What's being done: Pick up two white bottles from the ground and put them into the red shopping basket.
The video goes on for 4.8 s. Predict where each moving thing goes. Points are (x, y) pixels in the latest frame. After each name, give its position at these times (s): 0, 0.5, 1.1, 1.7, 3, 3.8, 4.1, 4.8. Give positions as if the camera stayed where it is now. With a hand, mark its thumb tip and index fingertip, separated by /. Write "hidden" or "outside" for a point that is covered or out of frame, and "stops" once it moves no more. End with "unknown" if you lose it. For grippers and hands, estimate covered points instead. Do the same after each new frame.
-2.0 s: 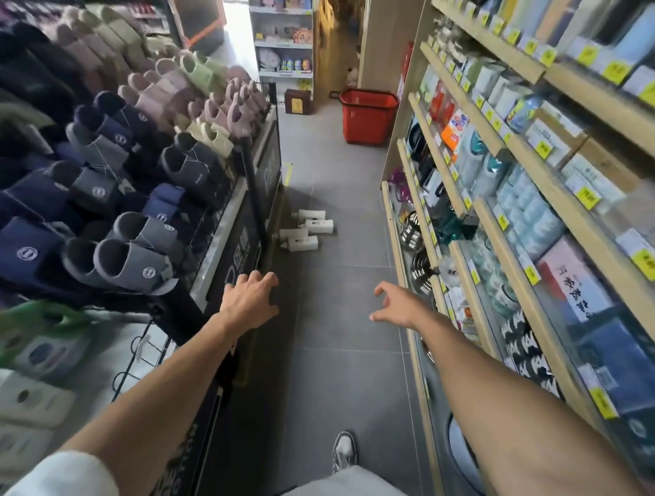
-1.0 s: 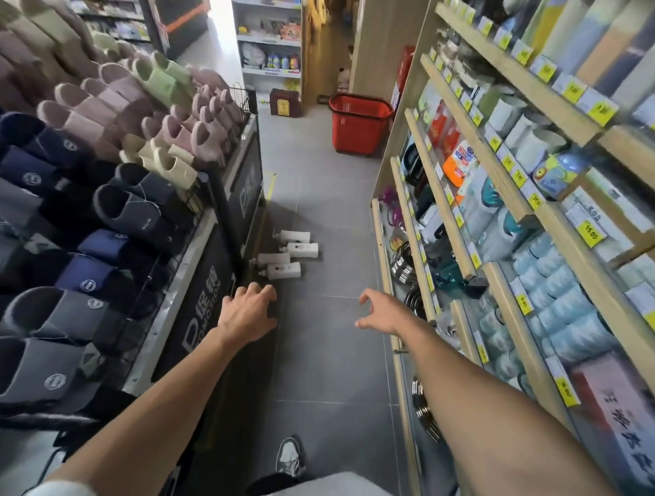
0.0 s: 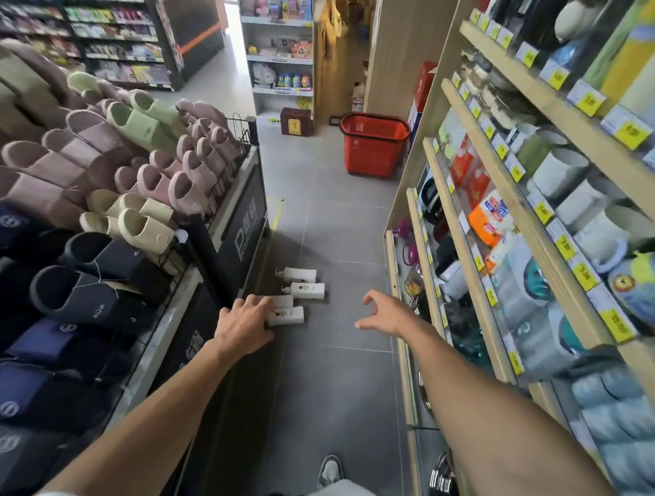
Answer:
left hand: (273, 332)/(272, 301) (286, 285)/(283, 266) (283, 239)/(280, 221) (295, 218)/(286, 209) (273, 253)/(261, 258) (280, 292)/(275, 300) (277, 305)/(275, 310) (276, 309)/(262, 325)
right hand: (356, 324)/(365, 305) (352, 278)/(360, 265) (336, 227)/(344, 216) (328, 195)/(327, 187) (290, 237)/(288, 234) (286, 281)/(284, 277) (283, 295)/(280, 289) (274, 306)/(272, 294)

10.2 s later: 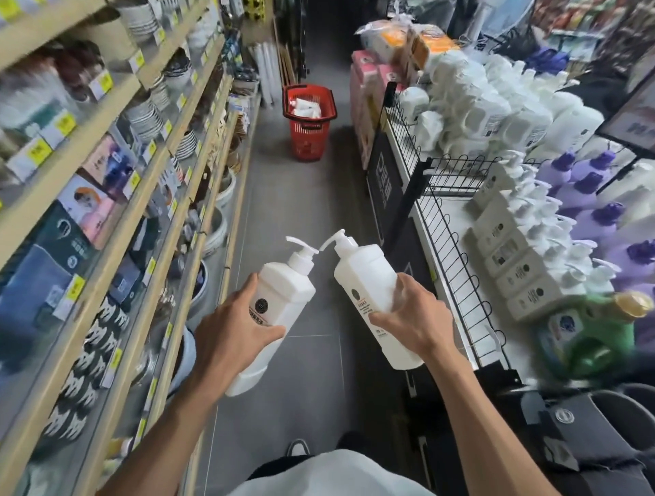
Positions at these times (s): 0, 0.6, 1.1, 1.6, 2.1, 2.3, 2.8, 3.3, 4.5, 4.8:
white pump bottle: (268, 322) (289, 232) (283, 194) (272, 148) (277, 115) (278, 106) (278, 88) (279, 71) (272, 31) (274, 28)
white pump bottle: (378, 304) (356, 236) (348, 186) (335, 143) (332, 115) (332, 106) (324, 84) (319, 66) (310, 35) (310, 29)
left hand: (282, 327)/(253, 268) (299, 237)/(285, 202) (292, 196)/(271, 167) (280, 150)/(262, 124) (285, 116)/(266, 95) (284, 108)/(266, 88) (285, 89)/(268, 74) (284, 73)/(271, 59) (277, 36)/(267, 20) (278, 31)/(268, 20)
right hand: (372, 317)/(394, 288) (352, 244)/(367, 228) (342, 191)/(357, 181) (329, 146)/(344, 138) (326, 117)/(340, 112) (326, 108)/(339, 102) (319, 87)/(331, 81) (313, 67)/(325, 65) (307, 35)/(316, 32) (306, 30)/(314, 28)

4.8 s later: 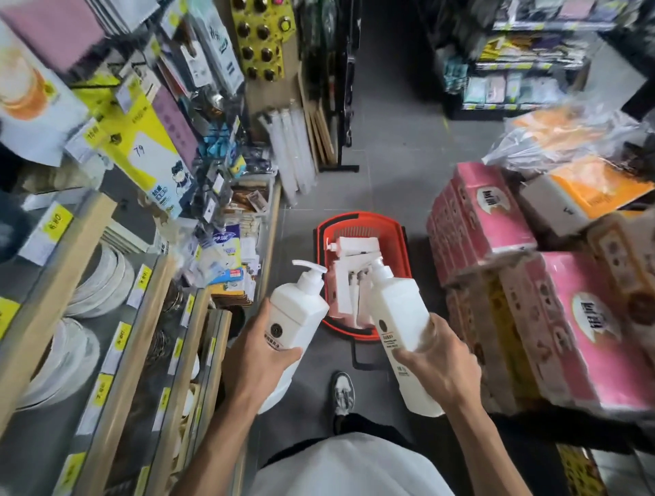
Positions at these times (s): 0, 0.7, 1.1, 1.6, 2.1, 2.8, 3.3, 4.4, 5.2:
white pump bottle: (287, 341) (299, 242) (292, 203) (323, 210) (352, 251) (354, 276) (355, 284) (366, 259) hidden
white pump bottle: (407, 343) (384, 239) (364, 204) (381, 224) (384, 267) (388, 281) (387, 281) (395, 253) hidden
left hand: (301, 353)/(269, 296) (309, 247)/(289, 210) (300, 209)/(286, 179) (329, 213)/(322, 193) (359, 252)/(351, 238) (363, 275)/(350, 263) (355, 280)/(348, 270) (375, 259)/(387, 247) (395, 353)/(422, 359)
right hand: (397, 352)/(424, 335) (377, 250)/(397, 234) (359, 219)/(380, 210) (372, 233)/(399, 235) (376, 273)/(397, 274) (378, 290)/(399, 288) (384, 300)/(395, 292) (395, 277)/(411, 274) (385, 444)/(402, 467)

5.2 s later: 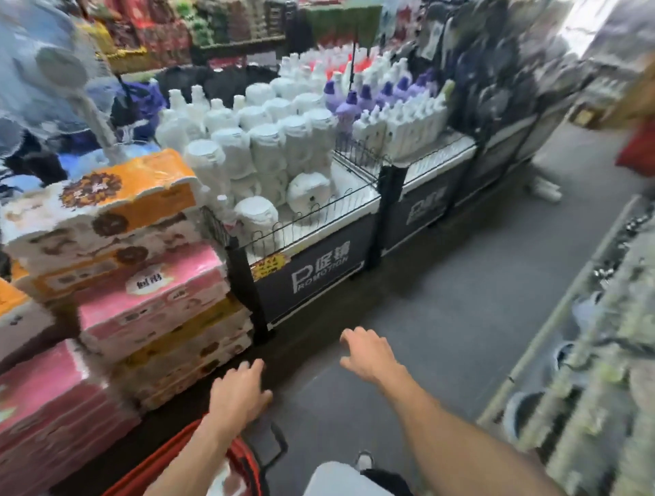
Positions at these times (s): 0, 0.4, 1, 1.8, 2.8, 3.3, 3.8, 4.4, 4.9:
left hand: (275, 388)/(265, 366) (380, 315)/(375, 299) (437, 271)/(440, 261) (491, 227)/(494, 222) (545, 173)/(553, 166) (577, 167)/(584, 160) (575, 154)/(579, 148) (572, 136)/(576, 130) (582, 126)/(586, 119)
right hand: (342, 356)/(344, 340) (424, 323)/(426, 311) (501, 296)/(507, 290) (546, 254)/(554, 251) (586, 193)/(593, 190) (615, 183)/(620, 181) (617, 166)/(621, 164) (611, 145)/(618, 141) (620, 136)/(625, 134)

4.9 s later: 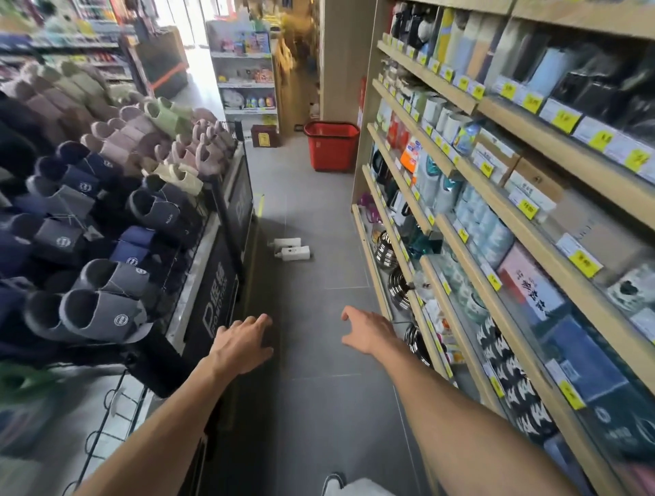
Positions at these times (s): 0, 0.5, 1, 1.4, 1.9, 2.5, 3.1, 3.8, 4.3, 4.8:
left hand: (275, 348)/(270, 319) (297, 295)/(292, 272) (298, 254)/(295, 238) (298, 232)/(296, 217) (301, 206)/(296, 195) (296, 181)/(293, 174) (293, 166)/(290, 160) (285, 157)/(280, 155) (278, 167)/(272, 168) (281, 207)/(275, 210)
right hand: (344, 337)/(344, 317) (344, 290)/(342, 277) (338, 254)/(336, 245) (333, 230)/(332, 223) (337, 204)/(336, 198) (326, 180)/(326, 175) (320, 164)/(319, 161) (303, 151)/(301, 151) (294, 164)/(294, 164) (293, 197)/(294, 196)

